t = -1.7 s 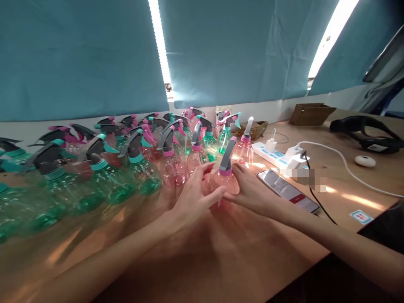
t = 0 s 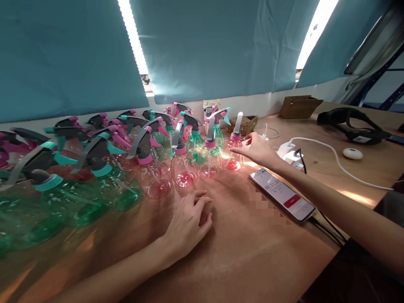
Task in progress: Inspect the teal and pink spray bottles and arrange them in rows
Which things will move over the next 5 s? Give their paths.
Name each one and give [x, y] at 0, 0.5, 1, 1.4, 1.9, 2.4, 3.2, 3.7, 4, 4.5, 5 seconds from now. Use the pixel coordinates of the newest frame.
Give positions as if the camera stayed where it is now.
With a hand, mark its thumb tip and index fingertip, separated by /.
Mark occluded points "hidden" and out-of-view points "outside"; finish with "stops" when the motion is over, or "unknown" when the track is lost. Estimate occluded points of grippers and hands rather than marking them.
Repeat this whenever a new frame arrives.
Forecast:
pink spray bottle: [234, 148] [235, 149] [240, 173] [187, 221] [110, 261] outside [68, 289] [66, 287] [65, 287] [63, 285] [65, 282]
left hand: [206, 213]/[212, 204] [207, 215]/[213, 206] [208, 212]/[213, 205] [177, 222]/[175, 192] [116, 239]/[116, 204] [66, 263]/[70, 247] [81, 259]/[88, 247] unknown
right hand: [229, 149]/[243, 139] [230, 141]/[234, 139] [233, 165]/[238, 159] [176, 222]/[185, 205] outside/[110, 260] [158, 244]/[152, 227] [156, 253]/[148, 237] stops

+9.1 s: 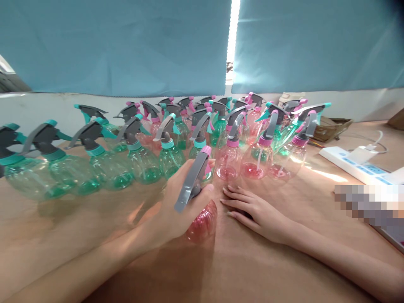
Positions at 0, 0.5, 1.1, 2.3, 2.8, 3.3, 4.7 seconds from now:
left hand: [206, 186]/[207, 184] [201, 186]/[209, 179] [206, 187]/[211, 179] [204, 187]/[208, 185] [204, 187]/[212, 175] [204, 187]/[208, 186] [206, 185]/[211, 179]

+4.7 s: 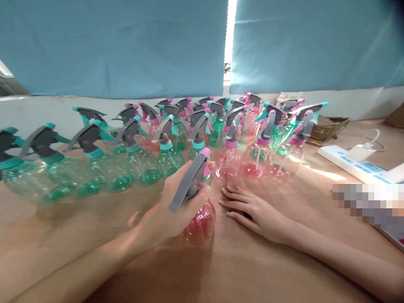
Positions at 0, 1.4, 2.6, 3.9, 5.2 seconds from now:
pink spray bottle: [197, 207] [198, 208] [335, 212] [324, 145] [324, 153]
left hand: [204, 187]/[210, 180] [204, 191]/[212, 162] [330, 189]/[335, 176] [282, 218]/[281, 197] [208, 234]/[214, 212]

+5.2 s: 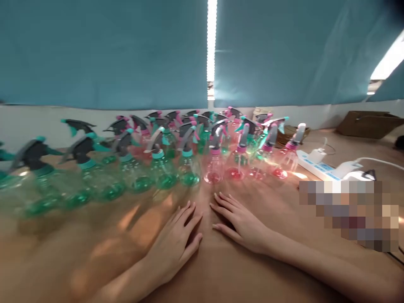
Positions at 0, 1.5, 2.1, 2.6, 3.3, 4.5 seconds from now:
teal spray bottle: [13, 194] [13, 194] [3, 210] outside [201, 206] [231, 199]
left hand: [198, 234]/[203, 214] outside/[16, 296] outside outside [163, 237]/[165, 242] [204, 232]/[204, 229]
right hand: [216, 229]/[210, 205] [14, 241]/[25, 218] outside/[12, 180] outside [210, 226]/[195, 193] [215, 295]/[203, 229]

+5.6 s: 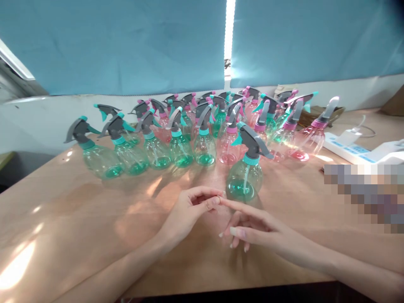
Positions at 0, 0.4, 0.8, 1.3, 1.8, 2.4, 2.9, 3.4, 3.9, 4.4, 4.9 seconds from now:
teal spray bottle: [246, 171] [246, 171] [245, 167] [241, 163] [241, 166] [242, 170] [244, 173] [243, 170] [243, 170] [242, 169] [243, 173]
left hand: [221, 199]/[224, 198] [211, 194]/[214, 195] [204, 190]/[203, 199] [195, 190]/[199, 192] [195, 189]/[199, 186] [211, 191]/[217, 185] [214, 191]/[222, 185] [213, 190]/[220, 180] stops
right hand: [233, 233]/[215, 202] [264, 190]/[265, 193] [252, 174]/[259, 146] [240, 155]/[243, 142] unknown

